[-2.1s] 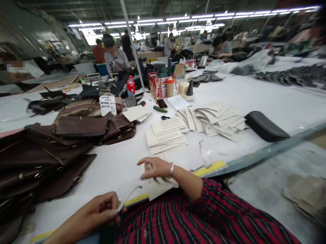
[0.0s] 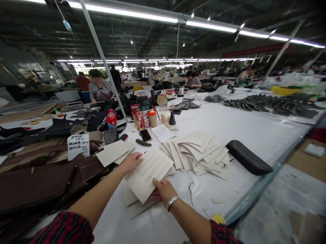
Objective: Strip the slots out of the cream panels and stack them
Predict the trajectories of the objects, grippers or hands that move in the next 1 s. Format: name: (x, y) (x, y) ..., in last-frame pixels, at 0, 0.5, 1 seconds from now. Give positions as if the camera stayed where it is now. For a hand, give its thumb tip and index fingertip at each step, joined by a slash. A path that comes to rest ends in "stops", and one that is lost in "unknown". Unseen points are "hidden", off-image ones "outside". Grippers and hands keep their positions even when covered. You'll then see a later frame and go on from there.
cream slotted panel: (149, 173) (151, 174) (145, 201)
stack of cream slotted panels: (139, 204) (139, 204) (155, 177)
left hand: (144, 161)/(145, 159) (152, 161)/(147, 162) (123, 197)/(121, 192)
right hand: (153, 179)/(151, 184) (169, 167)/(173, 168) (159, 179)/(160, 180)

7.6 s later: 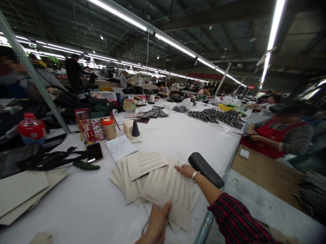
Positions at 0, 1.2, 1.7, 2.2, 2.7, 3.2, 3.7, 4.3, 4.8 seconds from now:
bunch of cream slotted panels: (168, 188) outside hidden hidden hidden hidden hidden hidden hidden
cream slotted panel: hidden hidden hidden (158, 195) (158, 195) (158, 195) (155, 192) stops

